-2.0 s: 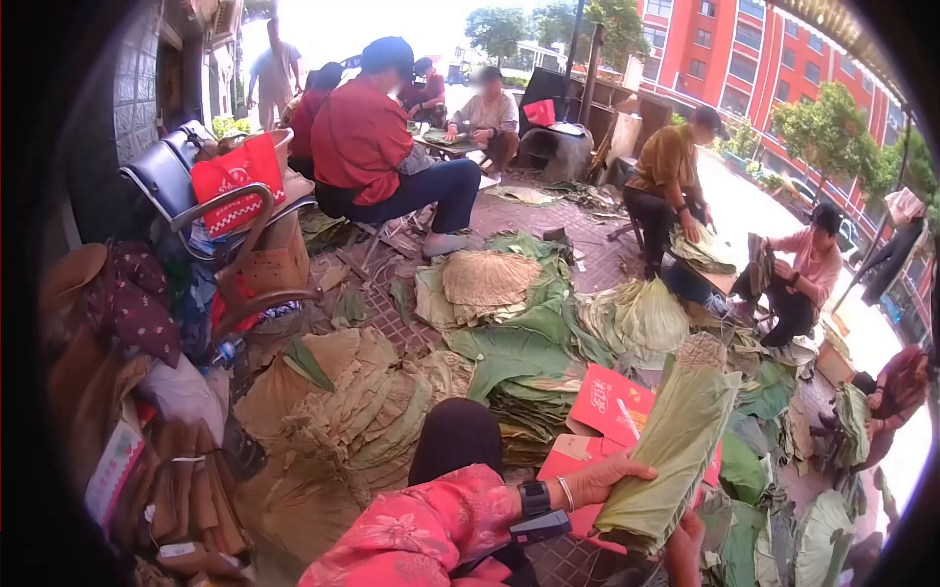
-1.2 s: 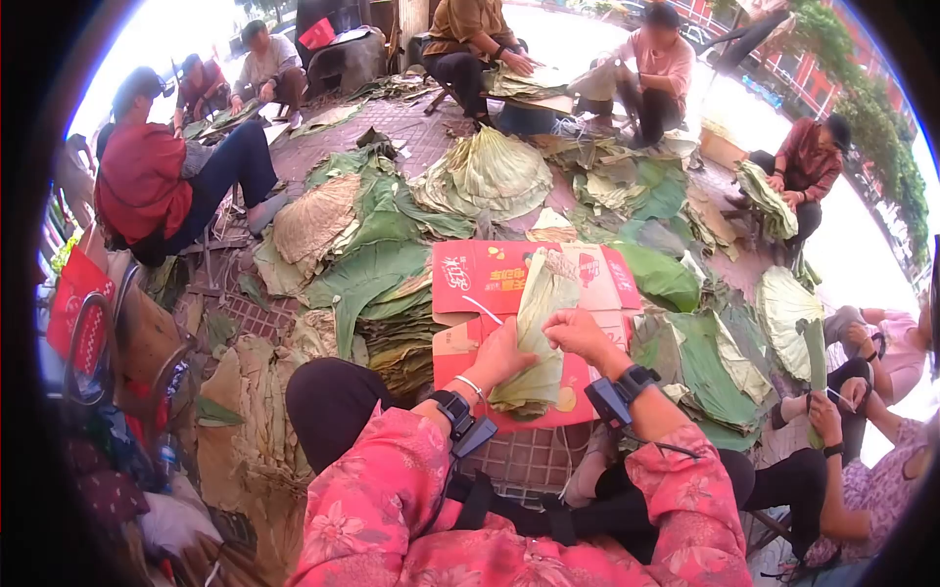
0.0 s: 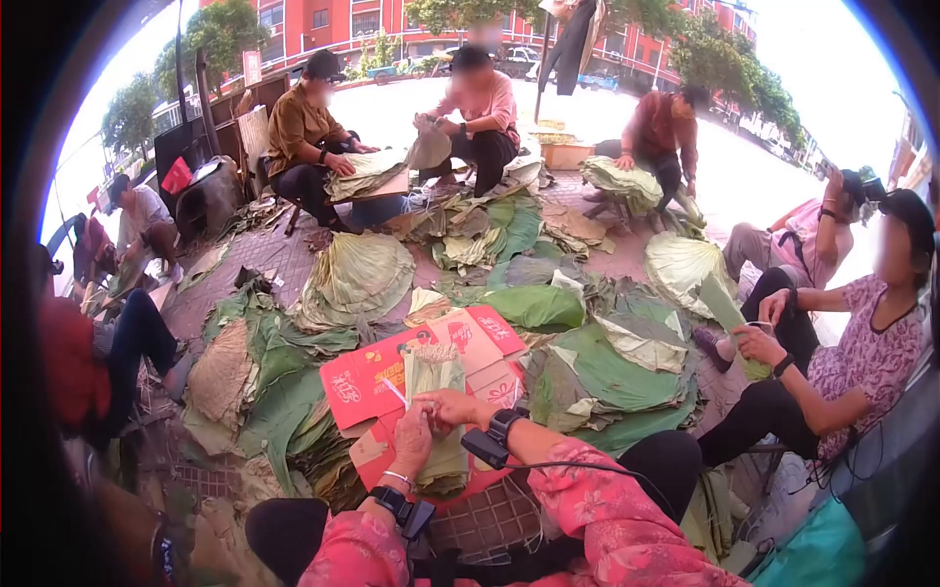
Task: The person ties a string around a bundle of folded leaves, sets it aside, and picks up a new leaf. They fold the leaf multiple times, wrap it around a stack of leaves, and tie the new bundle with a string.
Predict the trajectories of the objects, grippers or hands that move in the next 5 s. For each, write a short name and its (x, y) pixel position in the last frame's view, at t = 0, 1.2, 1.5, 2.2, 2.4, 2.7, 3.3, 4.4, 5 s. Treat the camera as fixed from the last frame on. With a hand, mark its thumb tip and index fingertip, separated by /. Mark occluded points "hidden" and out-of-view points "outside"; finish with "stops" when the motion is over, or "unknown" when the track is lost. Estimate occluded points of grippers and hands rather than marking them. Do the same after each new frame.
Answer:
folded pale lotus leaf bundle: (438, 415) (426, 417) (420, 414) (435, 411) (441, 414) (443, 425) (467, 421) (457, 414) (445, 427)
white string: (404, 399) (417, 375) (389, 388) (404, 405) (408, 410) (426, 404) (438, 406) (448, 399) (435, 405)
left hand: (424, 412)/(430, 411) (443, 422)/(442, 414) (447, 404)/(439, 399) (450, 411)/(454, 411) (445, 404)/(451, 400) (446, 404)/(452, 400) (446, 408)/(451, 410) (440, 406)/(446, 401) (437, 408)/(434, 405)
right hand: (435, 420)/(414, 401) (440, 389)/(435, 391) (418, 414)/(413, 411) (456, 402)/(451, 398) (460, 402)/(462, 400) (467, 398)/(448, 383) (466, 410)/(466, 408) (448, 403)/(441, 399) (446, 407)/(439, 405)

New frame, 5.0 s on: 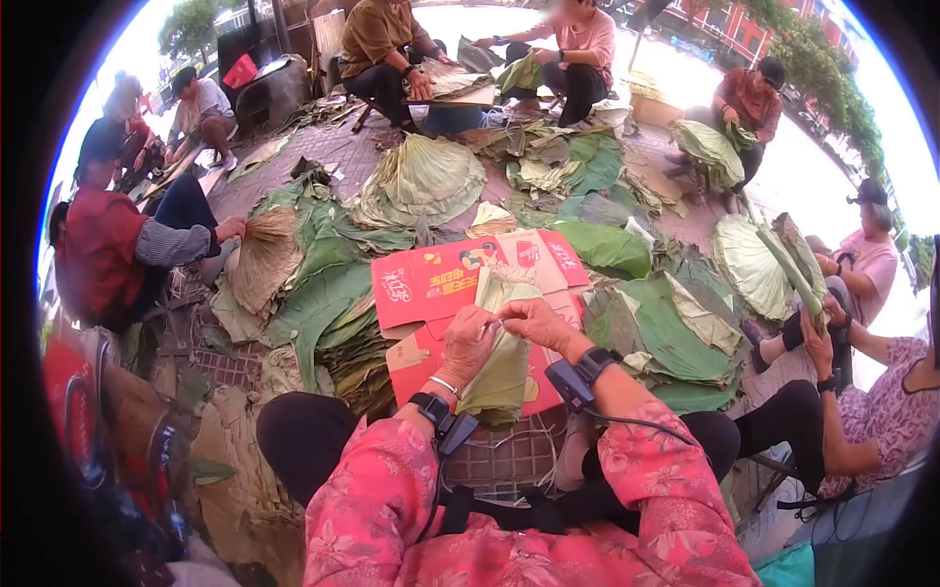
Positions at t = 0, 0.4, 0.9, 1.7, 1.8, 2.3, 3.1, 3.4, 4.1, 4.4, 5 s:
folded pale lotus leaf bundle: (499, 346) (506, 341) (506, 341) (506, 341) (506, 341) (506, 341) (506, 341) (506, 341) (506, 341) (506, 341) (497, 315)
white string: (496, 320) (496, 344) (516, 336) (521, 327) (519, 330) (511, 333) (505, 334) (512, 332) (504, 338) (502, 341) (496, 310)
left hand: (493, 325)/(492, 320) (473, 347)/(468, 348) (514, 336)/(512, 338) (508, 332)/(508, 334) (510, 333)/(510, 335) (509, 338)/(506, 334) (504, 335)/(504, 329) (507, 333)/(510, 326) (504, 339)/(505, 337) (489, 348)/(483, 340) (472, 299)/(452, 269)
right hand: (503, 325)/(495, 321) (523, 341)/(529, 338) (523, 342)/(530, 339) (528, 291)/(520, 274) (529, 313)/(518, 298) (520, 335)/(519, 331) (514, 341)/(513, 334) (514, 339)/(517, 336) (519, 338)/(517, 335) (526, 341)/(526, 334) (548, 302)/(565, 288)

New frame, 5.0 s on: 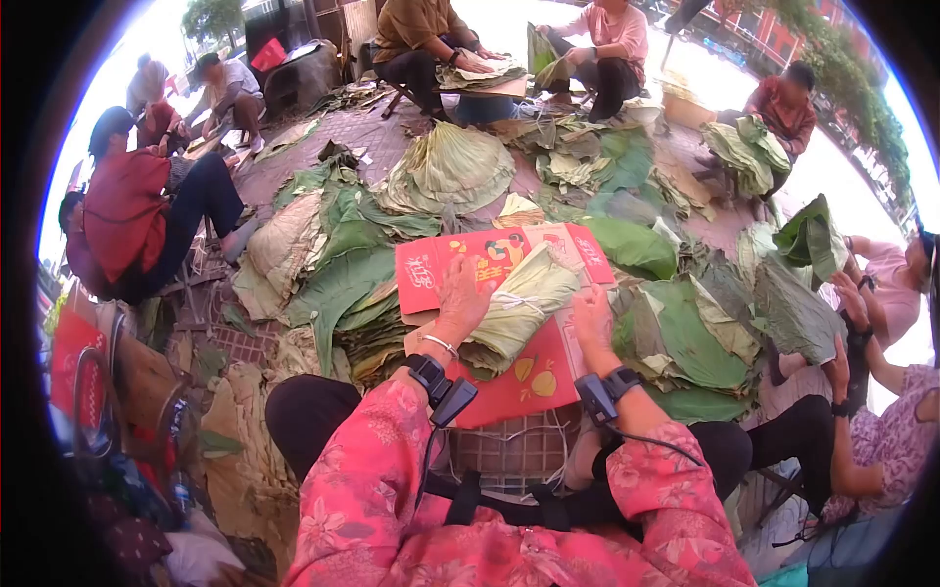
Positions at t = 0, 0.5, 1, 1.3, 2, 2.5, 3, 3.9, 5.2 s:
folded pale lotus leaf bundle: (520, 307) (505, 294) (516, 298) (523, 296) (512, 306) (515, 313) (559, 339) (745, 502) hidden
white string: (519, 302) (518, 305) (518, 307) (520, 308) (505, 316) (513, 311) (553, 337) (743, 511) hidden
left hand: (496, 289)/(476, 258) (524, 345)/(501, 302) (525, 345)/(500, 301) (533, 348)/(510, 303) (513, 353)/(488, 311) (500, 339)/(471, 305) (533, 372)/(532, 352) (537, 361)/(549, 360) (542, 381)/(544, 376)
right hand: (571, 297)/(589, 284) (503, 299)/(513, 271) (522, 279)/(532, 252) (524, 286)/(534, 264) (511, 307)/(520, 280) (533, 316)/(554, 288) (563, 343)/(579, 338) (744, 519)/(750, 511) (739, 388)/(735, 374)

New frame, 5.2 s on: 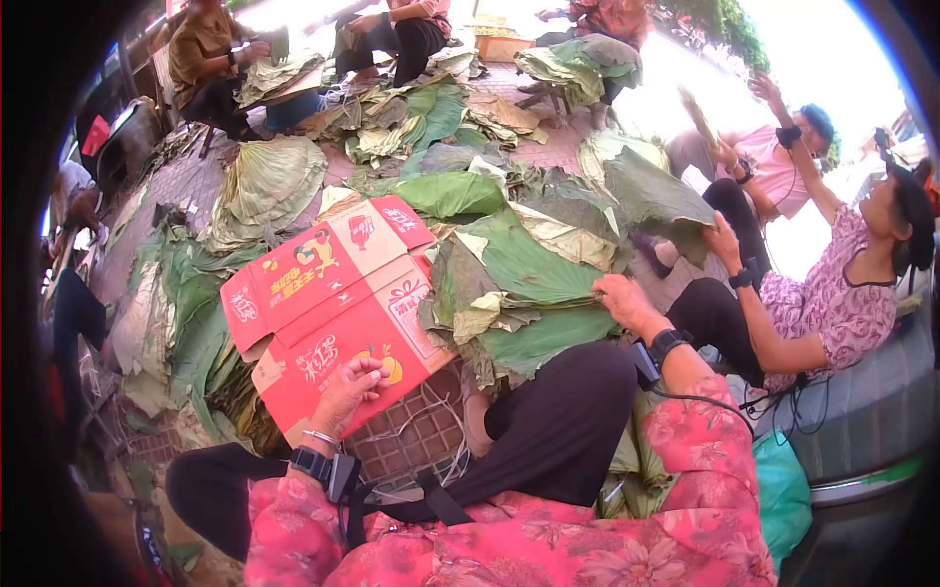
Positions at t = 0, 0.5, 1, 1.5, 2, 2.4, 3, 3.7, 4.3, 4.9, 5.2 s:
stack of green lotus leaves: (532, 264) (530, 256) (531, 251) (555, 227) (393, 319) (342, 189) (325, 295) (327, 290) (325, 294) stops
left hand: (376, 373)/(379, 366) (375, 374)/(378, 367) (377, 377)/(379, 370) (357, 324)/(337, 290) (334, 323)/(353, 279) (233, 220)/(237, 203) (287, 369)/(286, 347) (339, 364)/(343, 346) (346, 365)/(341, 347) (362, 330)/(361, 306) (363, 286)/(350, 259)
right hand: (606, 300)/(595, 288) (604, 288)/(596, 279) (602, 288)/(597, 271) (589, 159)/(577, 165) (424, 225)/(392, 208) (366, 161)/(360, 147) (379, 349)/(363, 340) (380, 337)/(372, 327) (395, 279)/(410, 281) (405, 260)/(414, 260) (387, 256)/(391, 254)

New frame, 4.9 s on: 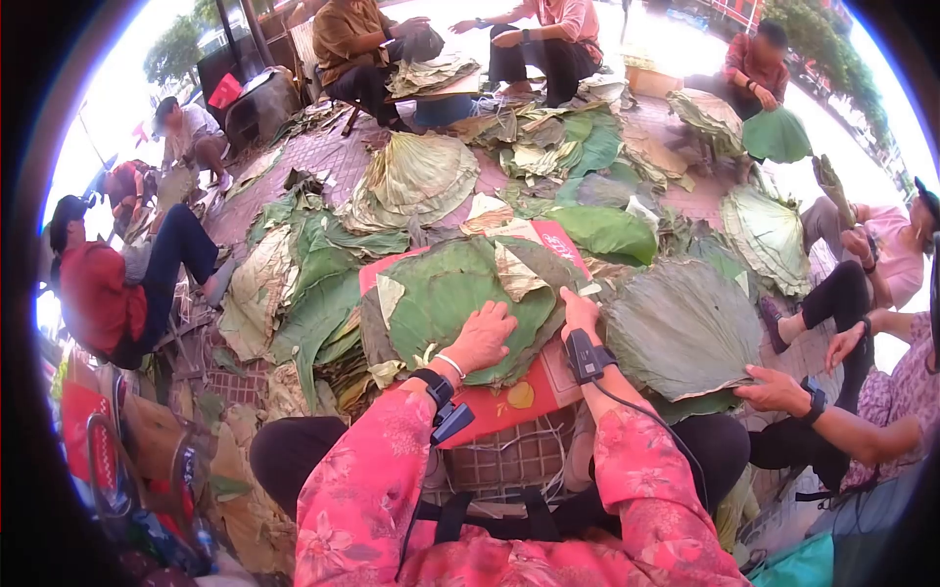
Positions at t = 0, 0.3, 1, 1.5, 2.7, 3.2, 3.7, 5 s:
stack of green lotus leaves: (464, 302) (460, 303) (435, 309) (432, 312) (431, 314) (424, 321) (431, 317) (459, 306)
left hand: (506, 350)/(511, 328) (521, 310)/(509, 279) (447, 308)/(448, 295) (437, 303)/(433, 285) (476, 336)/(462, 309) (379, 351)/(353, 357) (383, 339)/(385, 339) (501, 346)/(477, 317)
right hand: (559, 291)/(567, 292) (547, 285)/(549, 283) (484, 349)/(482, 318) (477, 357)/(480, 321) (473, 318)/(478, 287) (454, 341)/(455, 310) (455, 341)/(456, 309) (496, 317)/(495, 286)

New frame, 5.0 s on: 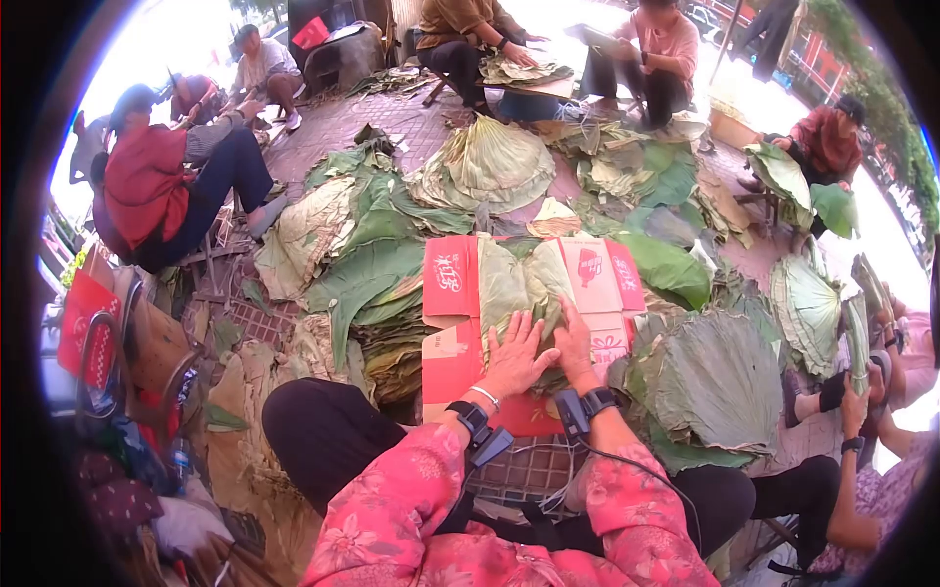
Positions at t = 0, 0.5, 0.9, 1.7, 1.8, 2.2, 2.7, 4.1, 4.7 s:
stack of green lotus leaves: (523, 305) (525, 306) (529, 308) (527, 311) (527, 311) (528, 310) (527, 311) (547, 305) (561, 306)
left hand: (556, 355)/(537, 321) (540, 345)/(509, 303) (552, 356)/(541, 325) (527, 342)/(522, 317) (522, 334)/(519, 319) (512, 320)/(513, 317) (546, 354)/(533, 324) (541, 328)/(542, 326) (578, 319)/(574, 292)
right hand: (555, 325)/(562, 295) (530, 319)/(528, 291) (554, 351)/(555, 340) (541, 317)/(539, 312) (538, 310)/(535, 302) (547, 320)/(551, 307) (562, 316)/(574, 294) (548, 329)/(538, 319) (594, 332)/(577, 321)

